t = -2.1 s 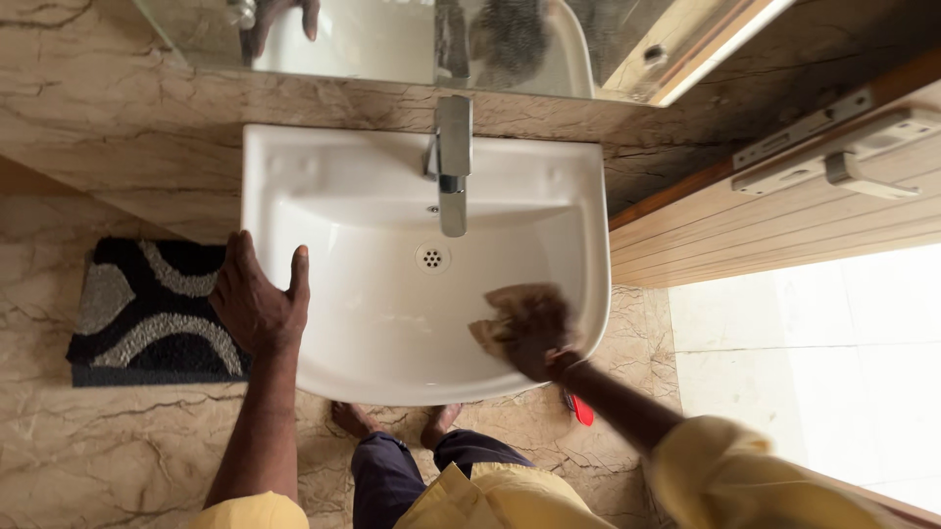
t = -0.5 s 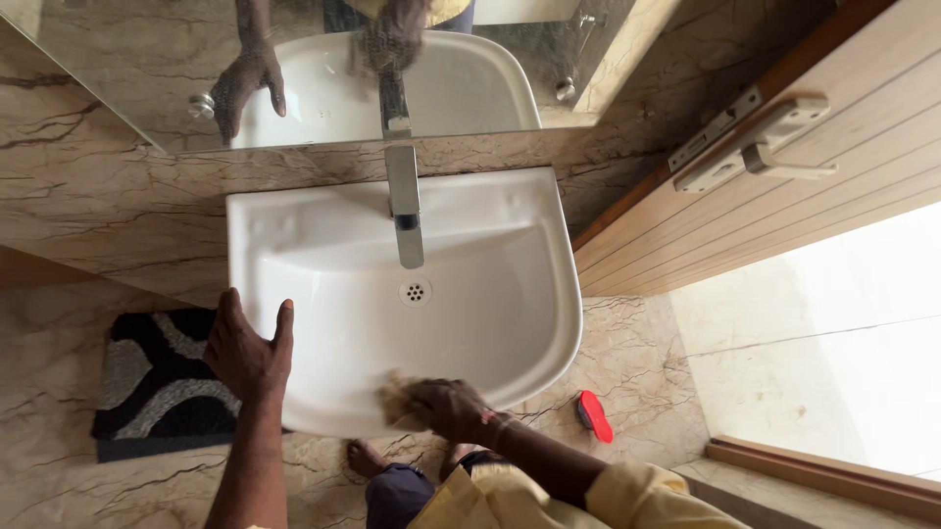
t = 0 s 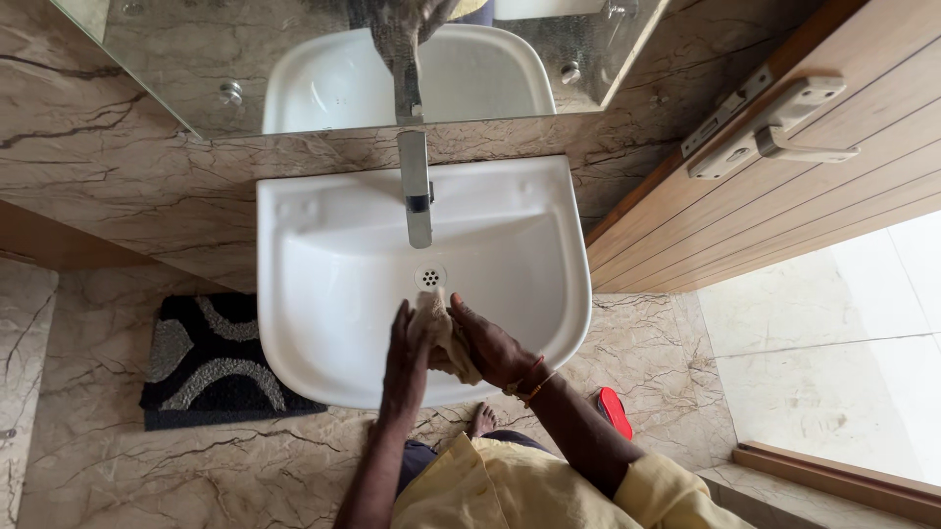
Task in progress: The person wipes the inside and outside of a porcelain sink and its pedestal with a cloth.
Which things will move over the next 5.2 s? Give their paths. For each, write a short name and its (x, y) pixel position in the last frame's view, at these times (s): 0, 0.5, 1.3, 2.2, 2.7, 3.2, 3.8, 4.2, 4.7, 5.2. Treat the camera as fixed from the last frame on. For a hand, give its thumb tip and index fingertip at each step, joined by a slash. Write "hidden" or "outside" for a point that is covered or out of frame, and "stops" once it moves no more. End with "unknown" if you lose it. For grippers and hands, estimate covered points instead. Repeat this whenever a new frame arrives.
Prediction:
beige cleaning cloth: (440, 331) (426, 364) (480, 333) (526, 283) (529, 356) (534, 348) (578, 296) (586, 176) (577, 205) (581, 219)
left hand: (428, 324)/(404, 303) (403, 337)/(417, 329) (499, 351)/(500, 315) (553, 308)/(544, 267) (535, 384)/(564, 363) (548, 382)/(568, 351) (603, 312)/(609, 279) (603, 209)/(597, 172) (591, 226)/(586, 191) (583, 237)/(590, 217)
right hand: (459, 299)/(432, 336) (507, 321)/(482, 321) (611, 285)/(612, 278) (615, 284)/(611, 279) (615, 283)/(608, 280) (620, 286)/(598, 293) (647, 300)/(613, 292) (631, 300)/(617, 304) (624, 303)/(618, 307) (622, 297)/(597, 309)

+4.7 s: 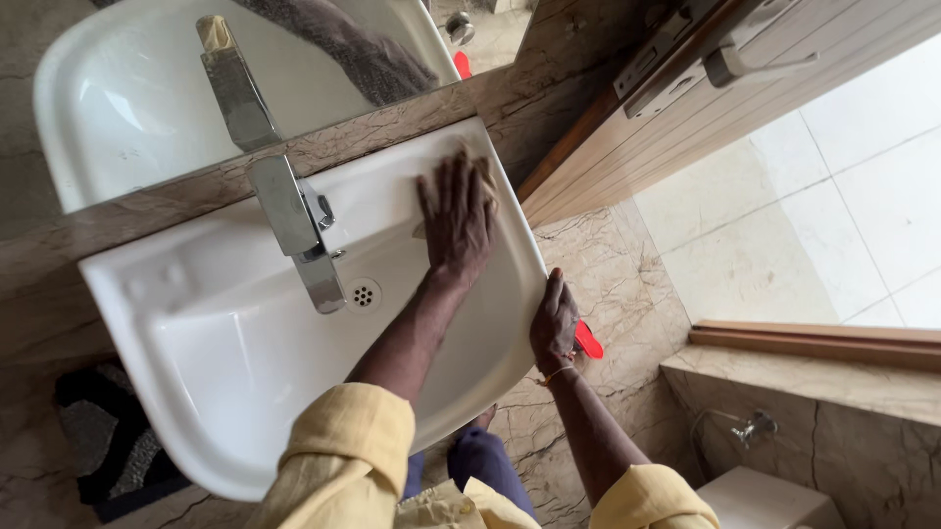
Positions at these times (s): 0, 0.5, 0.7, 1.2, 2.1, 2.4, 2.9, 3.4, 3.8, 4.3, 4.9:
beige cleaning cloth: (468, 179) (476, 196) (477, 256) (449, 378) (398, 410) (345, 429) (382, 404) (436, 388) (334, 406) (381, 378) (406, 388)
left hand: (491, 200)/(472, 160) (486, 216)/(487, 189) (522, 268)/(528, 249) (497, 386)/(501, 368) (322, 450)/(316, 423) (321, 449)/(308, 413) (330, 447)/(311, 410) (321, 452)/(299, 421) (310, 413)/(292, 393) (295, 403)/(281, 383) (330, 430)/(320, 415)
right hand: (552, 276)/(549, 274) (548, 268)/(528, 283) (542, 259)/(530, 249) (498, 312)/(496, 288) (394, 430)/(394, 416) (363, 445)/(334, 433) (404, 415)/(387, 405) (444, 401)/(422, 383) (349, 412)/(323, 392) (391, 384)/(377, 371) (411, 398)/(397, 386)

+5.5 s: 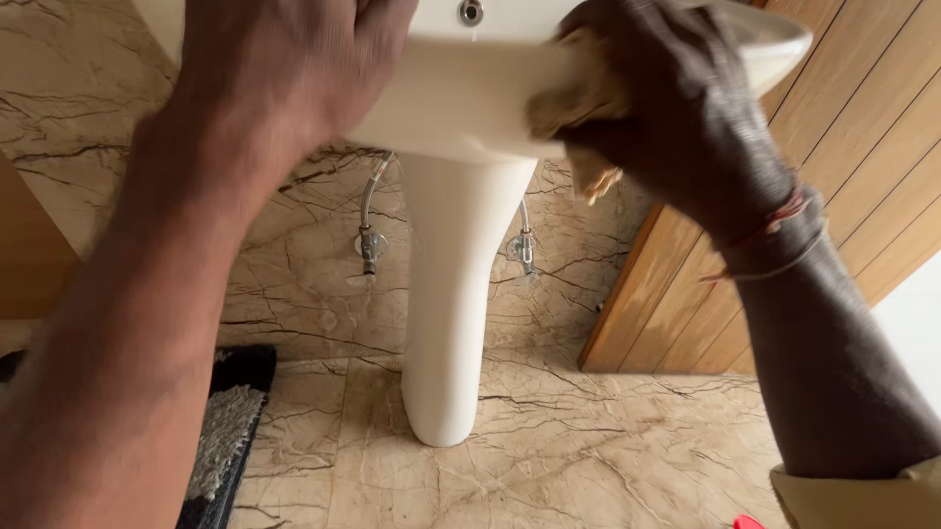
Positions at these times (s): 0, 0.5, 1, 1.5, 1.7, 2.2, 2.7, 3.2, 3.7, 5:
beige cleaning cloth: (582, 106) (626, 102) (575, 74) outside outside (530, 82) (615, 118) (641, 125) (582, 128) (636, 133)
right hand: (532, 130)/(565, 35) (623, 80)/(699, 26) (575, 37)/outside (505, 68)/outside (497, 93)/outside (521, 111)/(563, 80) (615, 119)/(672, 89) (637, 117)/(679, 91) (557, 146)/(593, 119) (649, 156)/(689, 106)

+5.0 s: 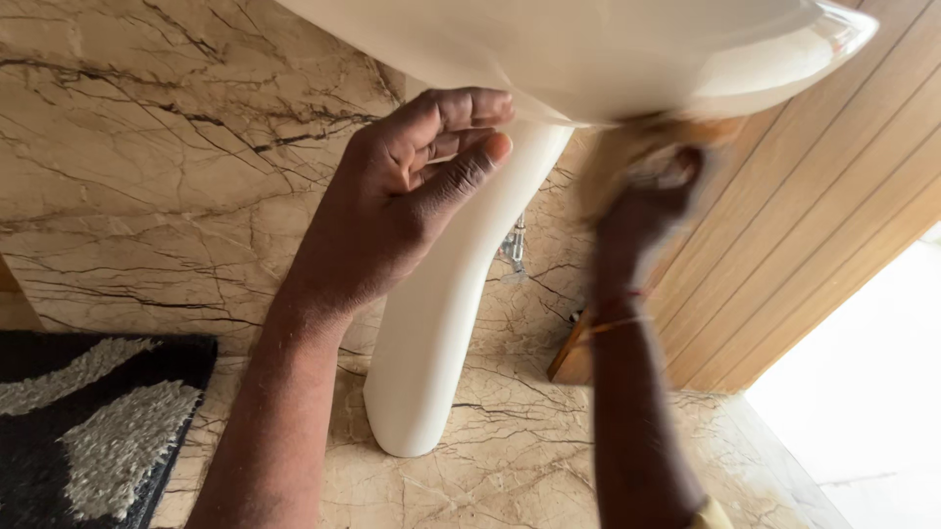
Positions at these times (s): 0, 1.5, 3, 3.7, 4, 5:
beige cleaning cloth: (641, 150) (473, 77) outside outside outside outside
left hand: (498, 156)/(511, 114) (489, 97)/(430, 35) (383, 22)/outside (331, 18)/outside outside outside
right hand: (652, 173)/(695, 127) (545, 170)/(513, 99) (532, 203)/(495, 171) (520, 208)/(487, 205) (507, 220)/(471, 214) (484, 234)/(453, 227)

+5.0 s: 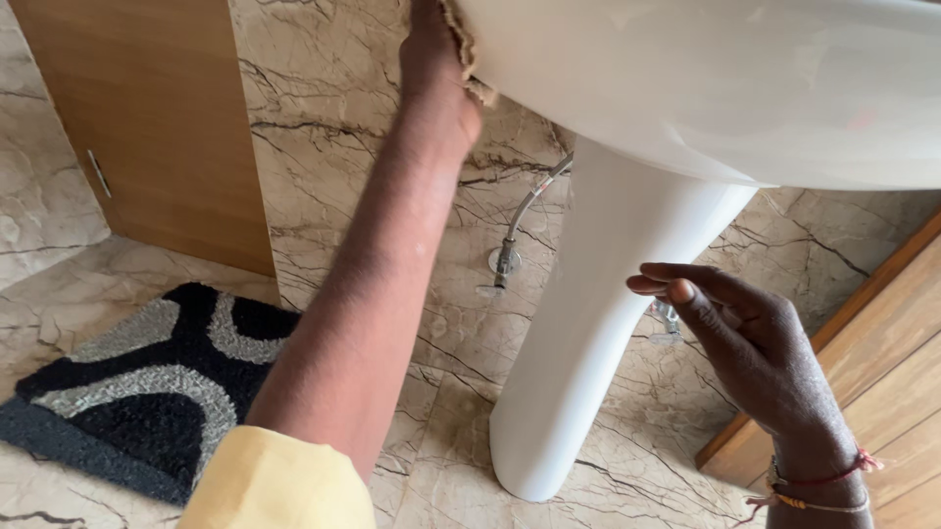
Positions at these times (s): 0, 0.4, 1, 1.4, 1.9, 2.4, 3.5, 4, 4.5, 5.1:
beige cleaning cloth: (465, 51) (469, 42) (504, 101) (607, 179) (634, 196) (647, 190) (597, 196) (626, 208) (606, 227) (581, 210)
left hand: outside/(465, 15) outside/(470, 4) (466, 72)/(492, 81) (646, 164)/(621, 173) (674, 230)/(599, 169) (701, 207)/(617, 164) (567, 182)/(570, 153) (690, 239)/(600, 162) (676, 258)/(573, 187) (641, 241)/(544, 178)
right hand: (678, 286)/(646, 275) (672, 295)/(644, 277) (683, 290)/(659, 272) (723, 297)/(700, 279) (778, 295)/(755, 275) (776, 298)/(754, 280) (741, 295)/(716, 280) (751, 290)/(728, 275) (749, 292)/(725, 273) (797, 286)/(763, 268)

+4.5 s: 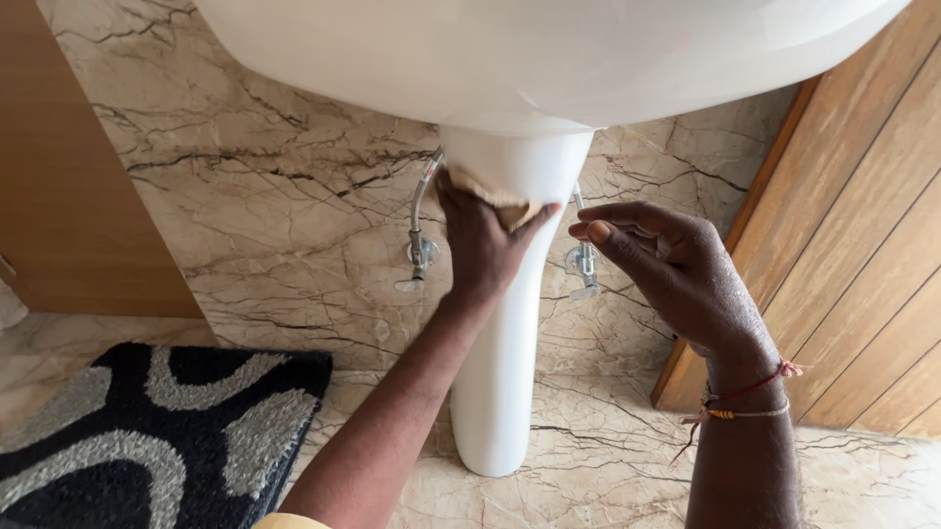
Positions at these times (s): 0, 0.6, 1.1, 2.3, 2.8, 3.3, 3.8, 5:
beige cleaning cloth: (488, 197) (459, 186) (462, 184) (501, 186) (528, 202) (639, 212) (569, 209) (558, 222)
left hand: (557, 212)/(451, 165) (519, 204)/(419, 162) (534, 190)/(415, 160) (471, 222)/(475, 159) (467, 201)/(465, 186) (479, 201)/(485, 197) (510, 250)/(519, 256) (546, 285)/(545, 290)
right hand: (594, 233)/(581, 218) (628, 217)/(609, 206) (623, 231)/(597, 219) (503, 202)/(553, 168) (516, 216)/(599, 190) (665, 168)/(660, 161) (591, 152)/(598, 153) (587, 156)/(567, 155)

